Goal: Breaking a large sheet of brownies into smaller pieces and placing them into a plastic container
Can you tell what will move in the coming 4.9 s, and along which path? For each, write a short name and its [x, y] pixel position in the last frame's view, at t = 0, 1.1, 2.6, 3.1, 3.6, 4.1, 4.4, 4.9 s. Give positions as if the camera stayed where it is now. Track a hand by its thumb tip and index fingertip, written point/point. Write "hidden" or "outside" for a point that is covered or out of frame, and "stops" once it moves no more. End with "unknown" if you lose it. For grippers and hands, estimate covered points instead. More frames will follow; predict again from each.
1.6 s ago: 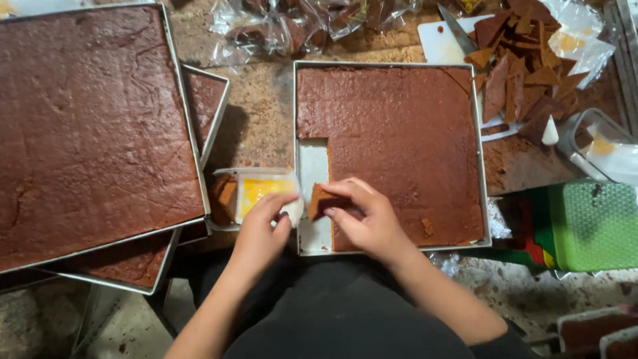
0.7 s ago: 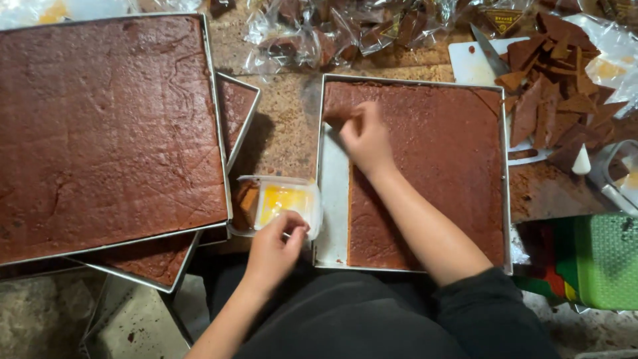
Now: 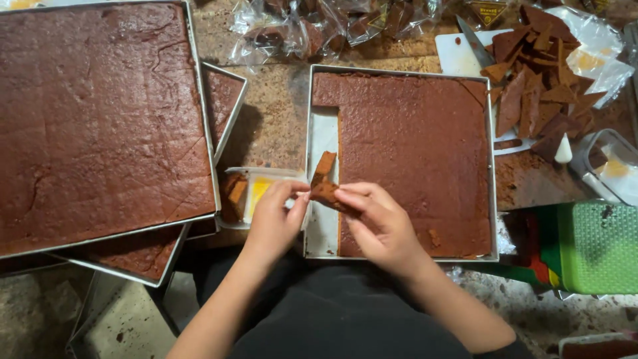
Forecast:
triangular brownie piece: hidden hidden [343, 110] [323, 197] hidden hidden hidden hidden
triangular brownie piece: hidden hidden [329, 122] [356, 187] [356, 187] [313, 205] [345, 211] hidden
clear bag with yellow label: hidden hidden [285, 196] [297, 178] hidden hidden hidden hidden
clear bag with yellow label: hidden hidden hidden hidden [286, 196] [295, 187] [335, 222] hidden
left hand: [305, 196]/[309, 188] [306, 221]/[298, 218] [292, 219]/[296, 210] [314, 209]/[323, 173] [303, 222]/[302, 220] [306, 209]/[313, 179] [321, 233]/[339, 214] [296, 213]/[297, 213]
right hand: [346, 217]/[336, 195] [307, 184]/[311, 171] [342, 122]/[338, 105] [338, 218]/[316, 194] [368, 172]/[365, 128] [329, 225]/[303, 201] [354, 211]/[332, 191] [355, 270]/[359, 268]

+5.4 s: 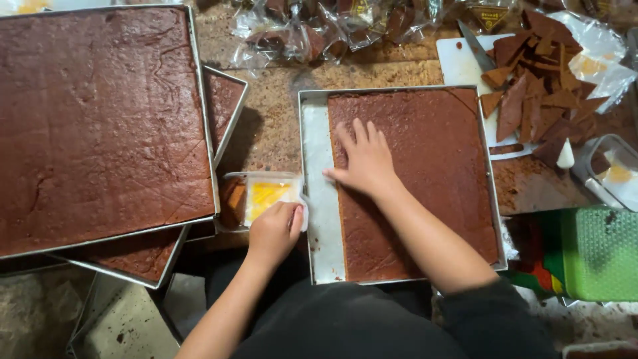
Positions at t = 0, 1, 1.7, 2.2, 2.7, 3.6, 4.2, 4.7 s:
triangular brownie piece: hidden [396, 160] [355, 222] hidden hidden hidden hidden hidden
triangular brownie piece: hidden [377, 167] [384, 172] [367, 183] [337, 208] hidden hidden hidden
triangular brownie piece: hidden hidden hidden hidden hidden [334, 185] [326, 201] hidden
clear bag with yellow label: [283, 199] [283, 198] [349, 222] hidden hidden hidden hidden hidden
clear bag with yellow label: hidden hidden hidden [284, 200] [336, 211] hidden hidden hidden
clear bag with yellow label: hidden hidden hidden hidden hidden [287, 202] [325, 199] hidden
left hand: [301, 211]/[299, 209] [294, 206]/[293, 198] [331, 236]/[342, 219] [293, 211]/[285, 208] [341, 241]/[360, 225] [308, 223]/[312, 217] [348, 246]/[368, 220] [292, 217]/[301, 208]
right hand: [325, 174]/[339, 128] [393, 177]/[404, 151] [374, 216]/[342, 203] [358, 195]/[359, 176] [353, 217]/[326, 196] [337, 194]/[344, 185] [350, 223]/[352, 225] [328, 173]/[327, 161]

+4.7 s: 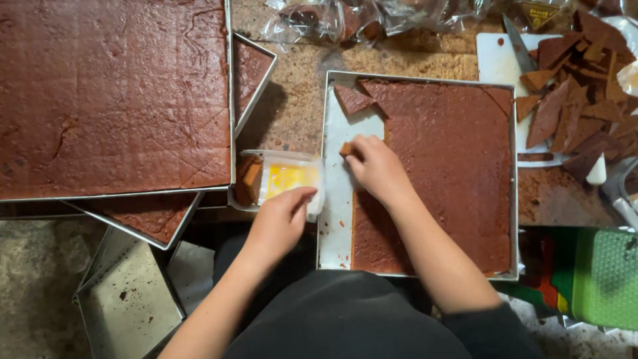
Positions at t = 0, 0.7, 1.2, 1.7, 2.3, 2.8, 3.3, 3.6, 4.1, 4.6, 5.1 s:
triangular brownie piece: [352, 101] [352, 101] [352, 101] [352, 101] [352, 101] [352, 101] [348, 137] [340, 189] hidden hidden hidden
triangular brownie piece: [349, 151] [384, 131] [407, 53] stops
triangular brownie piece: hidden hidden [362, 206] [348, 197] hidden hidden hidden hidden hidden hidden hidden
triangular brownie piece: hidden hidden hidden [373, 184] [367, 195] [341, 156] hidden hidden hidden hidden hidden
triangular brownie piece: hidden hidden hidden hidden hidden hidden [376, 96] [376, 96] [373, 95] [357, 165] [369, 180]
clear bag with yellow label: [301, 184] [385, 139] [431, 51] stops
clear bag with yellow label: hidden hidden [300, 185] [321, 166] hidden hidden hidden hidden hidden hidden hidden
clear bag with yellow label: hidden hidden hidden hidden [301, 185] [347, 169] hidden hidden hidden hidden hidden
clear bag with yellow label: hidden hidden hidden hidden hidden hidden [299, 183] [312, 162] hidden hidden hidden
left hand: [307, 201]/[316, 193] [321, 196]/[333, 182] [311, 200]/[316, 192] [340, 203]/[355, 172] [315, 202]/[318, 197] [345, 209]/[364, 179] [307, 203]/[306, 193] [325, 201]/[339, 169] [317, 212]/[313, 213] [302, 181]/[298, 175] [303, 177]/[307, 178]
right hand: [348, 161]/[348, 150] [389, 174]/[385, 160] [368, 213]/[366, 192] [351, 212]/[341, 190] [361, 198]/[361, 163] [351, 176]/[359, 184] [348, 143]/[356, 134] [334, 200]/[343, 179] [358, 116]/[389, 67] [364, 178]/[366, 151] [379, 189]/[385, 169]

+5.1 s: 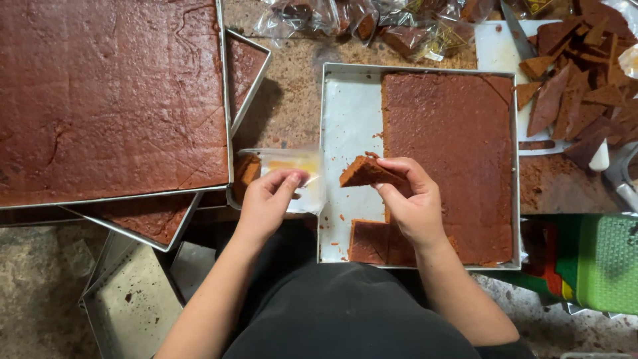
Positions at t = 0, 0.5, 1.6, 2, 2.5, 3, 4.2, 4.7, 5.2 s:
triangular brownie piece: [367, 174] [350, 170] hidden hidden hidden hidden hidden hidden hidden
triangular brownie piece: hidden hidden [370, 186] [373, 221] [383, 224] [359, 224] hidden hidden hidden
triangular brownie piece: hidden hidden hidden hidden [368, 206] [368, 206] [349, 191] hidden hidden
clear bag with yellow label: [299, 177] [350, 185] hidden hidden hidden hidden hidden hidden hidden
clear bag with yellow label: hidden hidden [296, 183] [342, 208] [343, 215] [330, 209] hidden hidden hidden
clear bag with yellow label: hidden hidden hidden hidden hidden hidden hidden [296, 182] [349, 213]
left hand: [300, 173]/[304, 174] [349, 243]/[377, 218] [280, 182]/[274, 175] [337, 231]/[335, 205] [311, 192]/[297, 181] [324, 235]/[344, 201] [357, 226]/[377, 198] [300, 193]/[287, 175] [345, 223]/[352, 215]
right hand: [378, 182]/[383, 161] [356, 189]/[370, 168] [384, 195]/[383, 177] [360, 229]/[352, 213] [394, 231]/[387, 224] [392, 245]/[371, 229] [377, 223]/[372, 207] [422, 188]/[447, 148] [362, 212]/[353, 208]

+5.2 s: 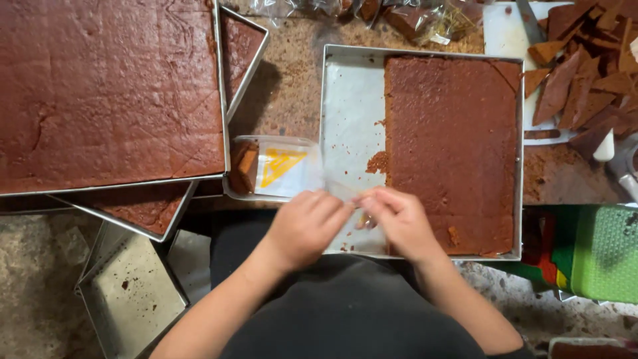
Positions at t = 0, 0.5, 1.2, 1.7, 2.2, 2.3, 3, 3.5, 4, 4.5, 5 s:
triangular brownie piece: hidden hidden [373, 131] [378, 151] [359, 187] [422, 65] hidden hidden hidden hidden hidden
triangular brownie piece: hidden hidden hidden [348, 176] [348, 176] [348, 176] [339, 181] [336, 184] [325, 192] [327, 175] hidden
clear bag with yellow label: [349, 204] [351, 195] [323, 196] [307, 161] [357, 187] [418, 70] hidden hidden hidden hidden hidden
clear bag with yellow label: hidden hidden hidden hidden hidden [283, 168] [306, 163] [291, 167] [292, 171] [324, 172] hidden
left hand: [346, 215]/[353, 206] [322, 191]/[303, 167] [303, 208]/[300, 198] [290, 202]/[300, 150] [331, 201]/[349, 179] [316, 184]/[313, 161] [324, 187]/[342, 152] [292, 188]/[293, 181] [291, 201]/[309, 171] [358, 228]/[381, 201] [321, 190]/[312, 191]
right hand: [363, 203]/[354, 199] [388, 194]/[379, 209] [372, 150]/[373, 122] [384, 169]/[388, 146] [376, 189]/[360, 173] [417, 156]/[419, 116] [350, 203]/[334, 180] [342, 200]/[353, 175] [348, 207]/[331, 194] [344, 198]/[340, 146] [375, 157]/[404, 143]

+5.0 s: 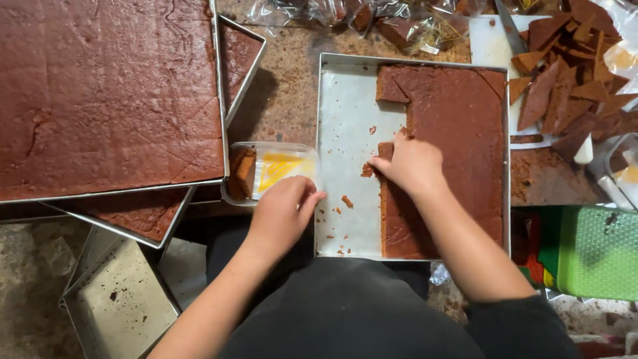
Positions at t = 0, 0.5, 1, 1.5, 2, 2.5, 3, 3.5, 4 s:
triangular brownie piece: hidden [380, 154] [375, 175] hidden hidden hidden hidden hidden hidden
triangular brownie piece: hidden [360, 170] [360, 170] [355, 171] [371, 184] hidden hidden hidden hidden
triangular brownie piece: hidden hidden hidden hidden hidden [386, 190] [340, 187] hidden hidden
triangular brownie piece: hidden hidden hidden hidden hidden hidden hidden [363, 187] [373, 175]
clear bag with yellow label: [291, 175] [293, 174] [372, 175] hidden hidden hidden hidden hidden hidden
clear bag with yellow label: hidden hidden hidden [295, 173] [366, 187] hidden hidden hidden hidden
clear bag with yellow label: hidden hidden hidden hidden hidden [292, 174] [308, 160] hidden hidden
left hand: [321, 193]/[312, 194] [296, 194]/[317, 172] [330, 200]/[340, 182] [301, 186]/[313, 175] [348, 214]/[367, 194] [306, 190]/[305, 183] [324, 195]/[338, 156] [311, 200]/[317, 193] [294, 186]/[311, 170]
right hand: [372, 161]/[399, 148] [378, 165]/[394, 143] [393, 182]/[383, 183] [361, 181]/[351, 157] [373, 188]/[370, 184] [374, 211]/[379, 185] [356, 210]/[341, 189] [409, 189]/[407, 149] [374, 185]/[383, 160]

